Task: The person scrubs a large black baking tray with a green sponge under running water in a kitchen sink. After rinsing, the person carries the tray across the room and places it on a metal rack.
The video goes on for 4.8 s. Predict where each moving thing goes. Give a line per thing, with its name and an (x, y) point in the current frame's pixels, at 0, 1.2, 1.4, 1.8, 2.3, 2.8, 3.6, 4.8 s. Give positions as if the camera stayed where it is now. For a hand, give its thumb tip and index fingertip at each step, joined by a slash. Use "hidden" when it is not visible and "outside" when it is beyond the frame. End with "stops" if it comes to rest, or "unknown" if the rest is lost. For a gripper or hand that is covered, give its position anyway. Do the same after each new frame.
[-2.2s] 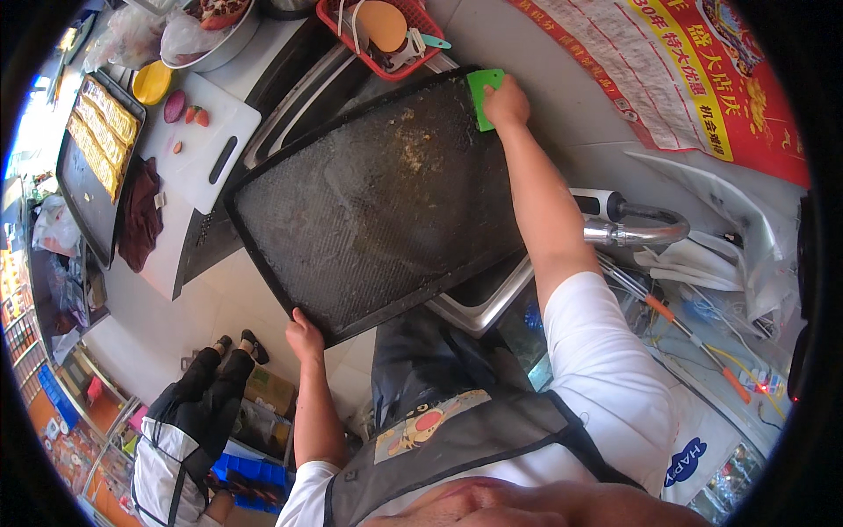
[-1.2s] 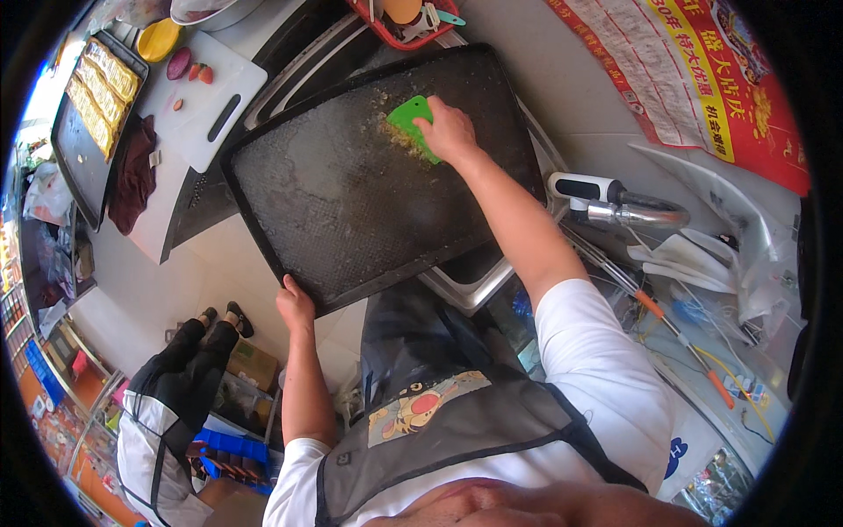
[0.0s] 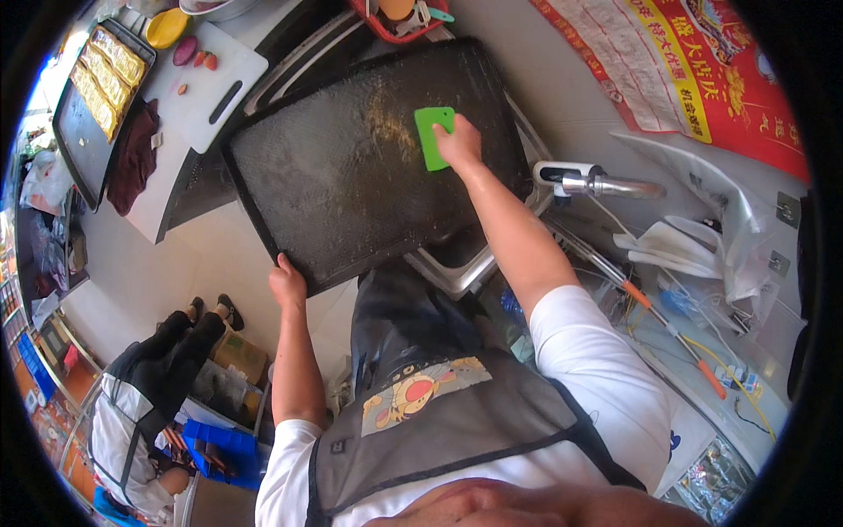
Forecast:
green plastic scraper: (435, 136) (391, 136) (426, 114) (425, 103) (431, 78) (379, 109) (436, 124) (485, 197)
right hand: (438, 129)/(450, 128) (399, 126)/(413, 121) (424, 104)/(438, 104) (423, 94)/(436, 91) (430, 69)/(445, 67) (381, 103)/(394, 95) (436, 115)/(451, 116) (493, 191)/(491, 185)

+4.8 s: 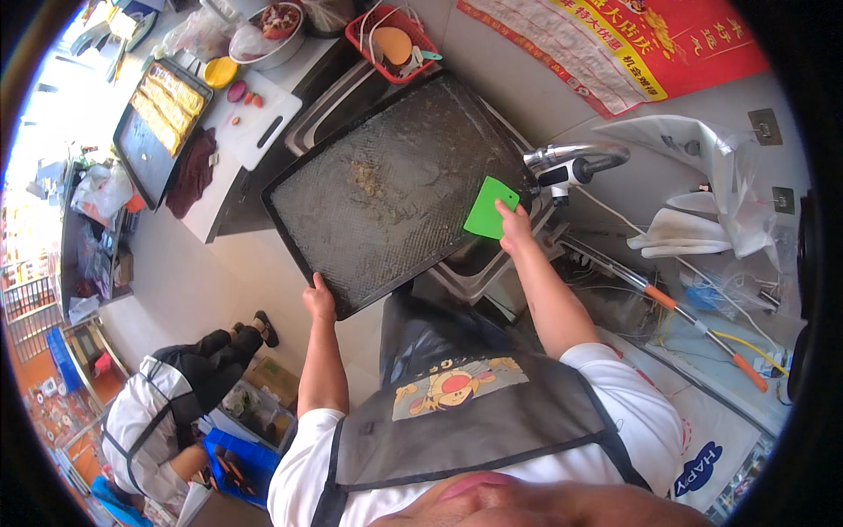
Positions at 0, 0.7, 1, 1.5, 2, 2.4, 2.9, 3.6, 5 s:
large black baking tray: (395, 190) (389, 205) (384, 210) (378, 222) (387, 228) (392, 233) (390, 231) (389, 234) (384, 236)
green plastic scraper: (491, 208) (495, 215) (492, 215) (483, 214) (485, 216) (485, 219) (487, 218) (360, 278) (464, 197)
left hand: (316, 272)/(321, 287) (316, 296)/(326, 307) (313, 302)/(323, 314) (305, 316)/(319, 328) (313, 321)/(325, 332) (320, 320)/(333, 329) (324, 315)/(333, 324) (323, 319)/(340, 323) (325, 323)/(340, 328)
right hand: (498, 201)/(497, 197) (502, 207)/(498, 202) (499, 207)/(495, 202) (491, 205)/(485, 201) (491, 206)/(483, 205) (492, 210)/(486, 210) (493, 212)/(488, 211) (363, 279)/(362, 266) (466, 195)/(469, 186)

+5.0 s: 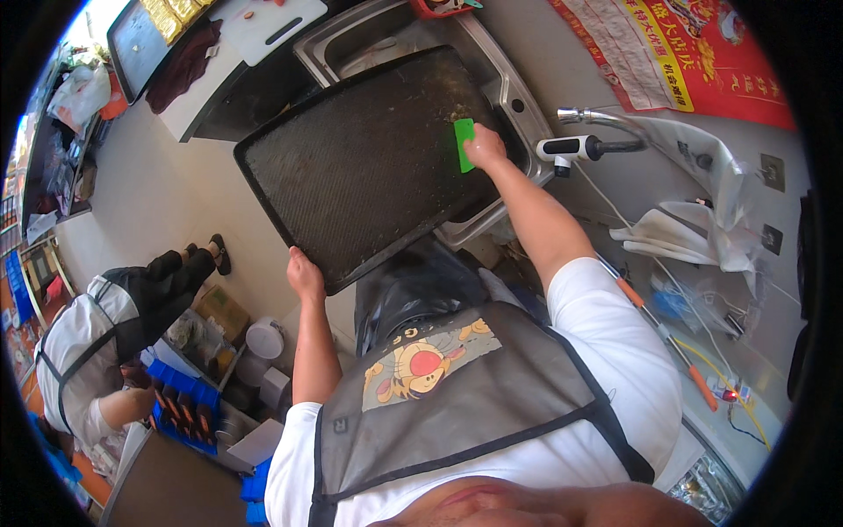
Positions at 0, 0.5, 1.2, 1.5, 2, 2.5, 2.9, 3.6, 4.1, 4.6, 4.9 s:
large black baking tray: (373, 165) (383, 165) (380, 158) (377, 159) (376, 165) (351, 178) (344, 178) stops
green plastic scraper: (465, 144) (368, 221) (349, 191) (378, 113) (420, 149) (433, 150) (410, 136) (415, 132) (426, 115) (423, 136) (411, 141)
left hand: (292, 248)/(307, 256) (288, 249)/(303, 260) (288, 249)/(300, 255) (293, 252)/(304, 257) (291, 257)/(306, 265) (266, 282)/(283, 292) (266, 285)/(279, 291) (263, 290)/(276, 288) (261, 290)/(273, 289) (254, 291)/(267, 292) (256, 288)/(270, 285)
right hand: (469, 142)/(473, 134) (375, 225)/(379, 215) (364, 200)/(365, 192) (388, 121)/(390, 115) (429, 164)/(432, 159) (441, 165)/(444, 162) (423, 150)/(421, 145) (434, 142)/(432, 143) (437, 132)/(436, 131) (437, 152)/(436, 149) (428, 155)/(427, 152)

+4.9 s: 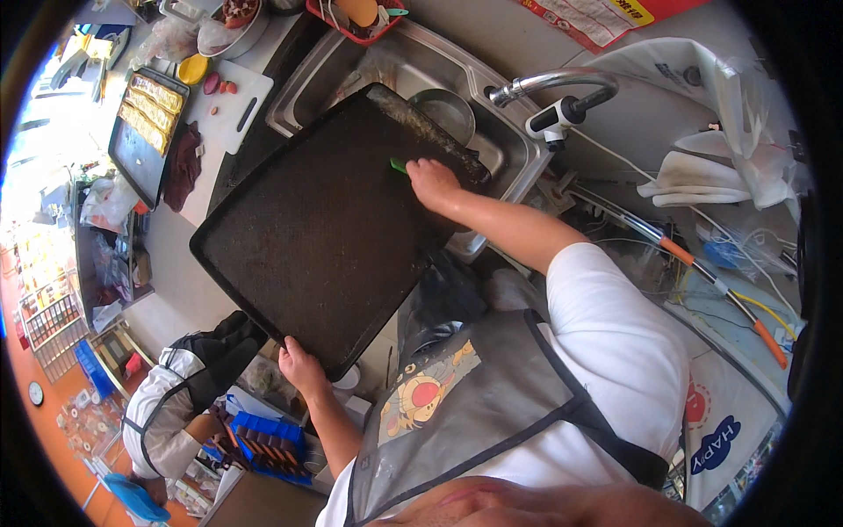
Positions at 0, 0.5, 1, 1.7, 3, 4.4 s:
large black baking tray: (337, 227) (321, 223) (320, 201) (325, 168) (369, 124) (376, 182)
green plastic scraper: (399, 166) (471, 168) (438, 188) (427, 208) (433, 94) (494, 144)
left hand: (287, 336)/(299, 332) (286, 342)/(284, 326) (277, 328)/(270, 300) (244, 289)/(234, 243) (254, 304)/(221, 246) (289, 284)/(291, 268)
right hand: (418, 174)/(418, 171) (475, 163)/(478, 164) (443, 183)/(437, 185) (434, 206)/(424, 213) (429, 112)/(431, 110) (502, 144)/(499, 143)

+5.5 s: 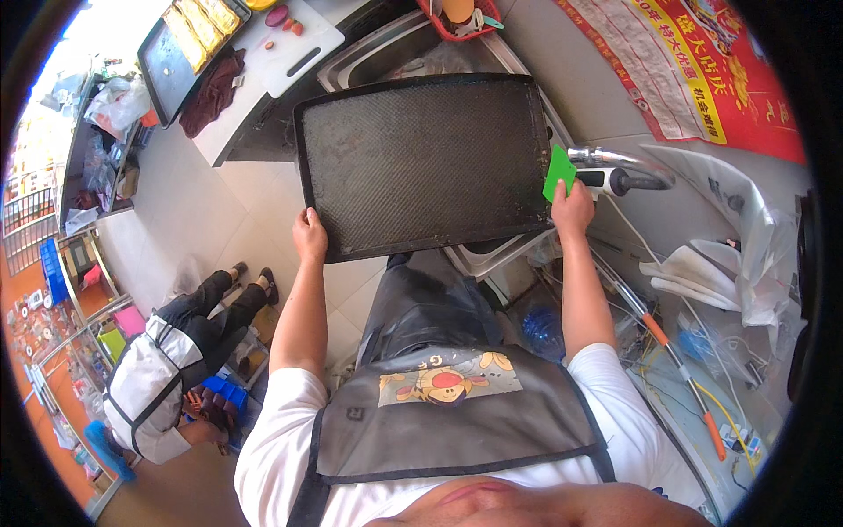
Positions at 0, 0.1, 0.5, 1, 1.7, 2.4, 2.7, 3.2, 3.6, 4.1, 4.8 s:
green plastic scraper: (558, 174) (557, 174) (551, 177) (554, 183) (520, 170) (488, 171) stops
left hand: (310, 210)/(305, 211) (311, 208)/(300, 207) (400, 185)/(389, 176) (496, 155)/(490, 160) (490, 148)/(493, 158) (506, 137)/(504, 138) (514, 134)/(505, 131) (537, 151)/(530, 145) (518, 141)/(521, 140) (553, 162)/(533, 130) (521, 138)/(516, 130)
right hand: (561, 182)/(566, 186) (556, 183)/(562, 187) (546, 181)/(553, 183) (544, 182)/(550, 186) (509, 164)/(511, 165) (510, 117)/(501, 124) (523, 138)/(497, 130) (529, 139)/(513, 139) (533, 142)/(511, 137) (537, 141)/(518, 134) (530, 143)/(506, 135)

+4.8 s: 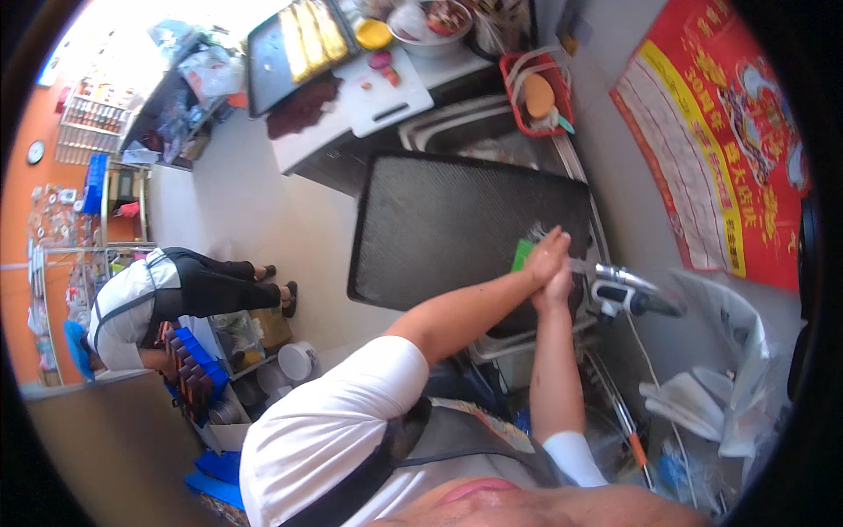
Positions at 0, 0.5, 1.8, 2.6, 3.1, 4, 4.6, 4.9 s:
left hand: (563, 242)/(561, 233) (551, 240)/(556, 245) (598, 344)/(598, 342) (578, 285)/(571, 285) (593, 305)/(576, 297) (591, 312)/(589, 303) (564, 259)/(564, 248) (586, 327)/(586, 315)
right hand: (569, 249)/(550, 236) (562, 249)/(561, 246) (512, 235)/(516, 234) (523, 241)/(525, 238) (506, 251)/(509, 248) (511, 242)/(513, 240) (540, 229)/(533, 233) (549, 223)/(542, 225)

